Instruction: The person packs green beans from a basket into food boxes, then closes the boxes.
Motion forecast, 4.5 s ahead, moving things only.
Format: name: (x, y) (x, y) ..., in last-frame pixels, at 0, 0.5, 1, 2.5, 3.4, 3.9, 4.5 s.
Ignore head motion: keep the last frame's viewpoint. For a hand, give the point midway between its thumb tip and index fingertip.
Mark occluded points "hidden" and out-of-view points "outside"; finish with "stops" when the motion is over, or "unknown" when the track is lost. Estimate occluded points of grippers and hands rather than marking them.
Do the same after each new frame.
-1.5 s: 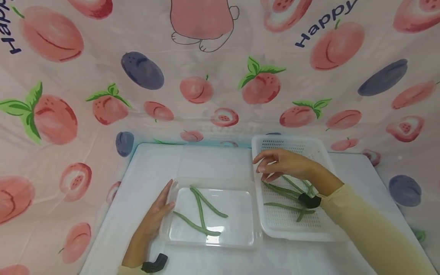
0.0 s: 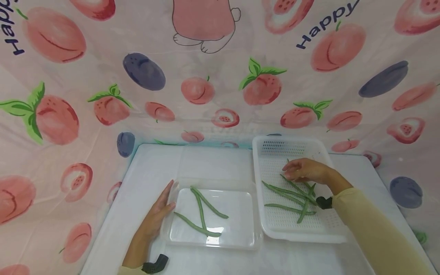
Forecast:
green bean: (296, 187) (294, 188) (292, 191) (286, 186) (274, 183) (266, 180) (254, 185)
right hand: (285, 174) (285, 177) (284, 183) (278, 165) (267, 172) (259, 172) (247, 178)

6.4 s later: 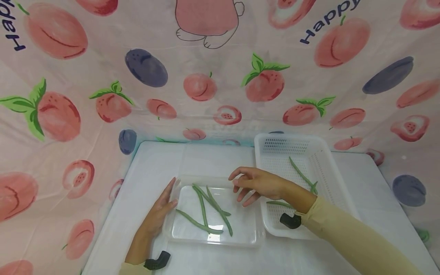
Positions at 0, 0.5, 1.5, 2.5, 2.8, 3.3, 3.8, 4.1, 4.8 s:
green bean: (301, 174) (301, 174) (301, 174) (301, 174) (301, 174) (302, 176) (294, 181) (294, 181) (291, 179)
right hand: (232, 182) (236, 180) (269, 161) (290, 160) (291, 162) (292, 164) (285, 174) stops

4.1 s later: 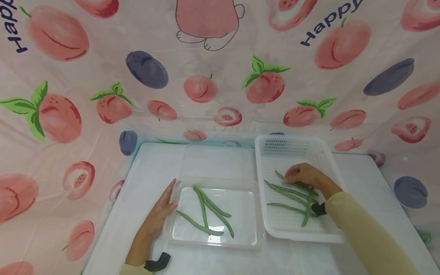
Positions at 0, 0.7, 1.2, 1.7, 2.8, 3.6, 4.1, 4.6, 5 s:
green bean: (294, 183) (291, 181) (285, 173) (275, 173) (240, 186) (221, 196) (215, 197) (214, 198) (212, 202)
right hand: (285, 179) (285, 178) (277, 161) (268, 159) (234, 183) (215, 193) (209, 195) (208, 197) (207, 199)

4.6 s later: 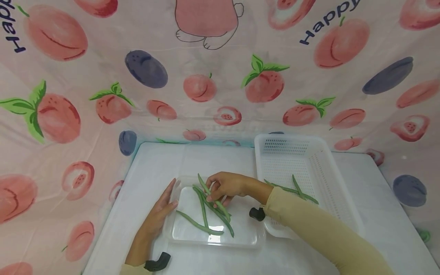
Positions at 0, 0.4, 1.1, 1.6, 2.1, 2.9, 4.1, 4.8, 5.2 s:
green bean: (214, 198) (211, 201) (212, 205) (203, 212) (203, 223) stops
green bean: (298, 189) (298, 189) (298, 189) (298, 189) (298, 189) (298, 189) (298, 189) (298, 189) (305, 199)
right hand: (208, 197) (206, 198) (205, 201) (204, 202) (207, 194) (253, 165) (291, 169) (290, 176) (291, 180)

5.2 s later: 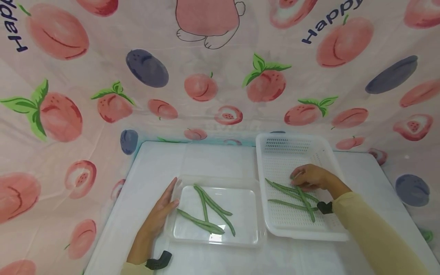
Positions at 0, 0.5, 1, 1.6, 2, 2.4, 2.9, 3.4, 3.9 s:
green bean: (305, 200) (302, 191) (297, 185) (288, 181) (283, 181) (271, 182) (256, 182) (242, 188) (230, 191)
right hand: (292, 180) (290, 171) (290, 164) (282, 169) (274, 169) (263, 168) (247, 169) (232, 176) (220, 181)

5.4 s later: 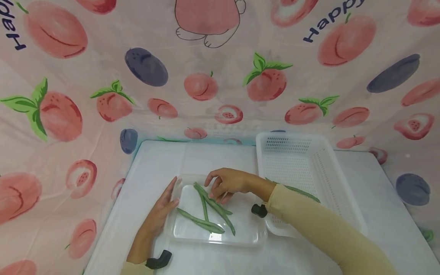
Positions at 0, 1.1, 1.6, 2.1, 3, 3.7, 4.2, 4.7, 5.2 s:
green bean: (212, 203) (209, 213) stops
green bean: (296, 190) (296, 190) (296, 190) (296, 190) (295, 195) (297, 204) (297, 204) (295, 199) (289, 189)
right hand: (209, 192) (229, 175) (267, 160) (286, 168) (284, 187) (282, 195) (284, 196) (284, 191) (280, 178)

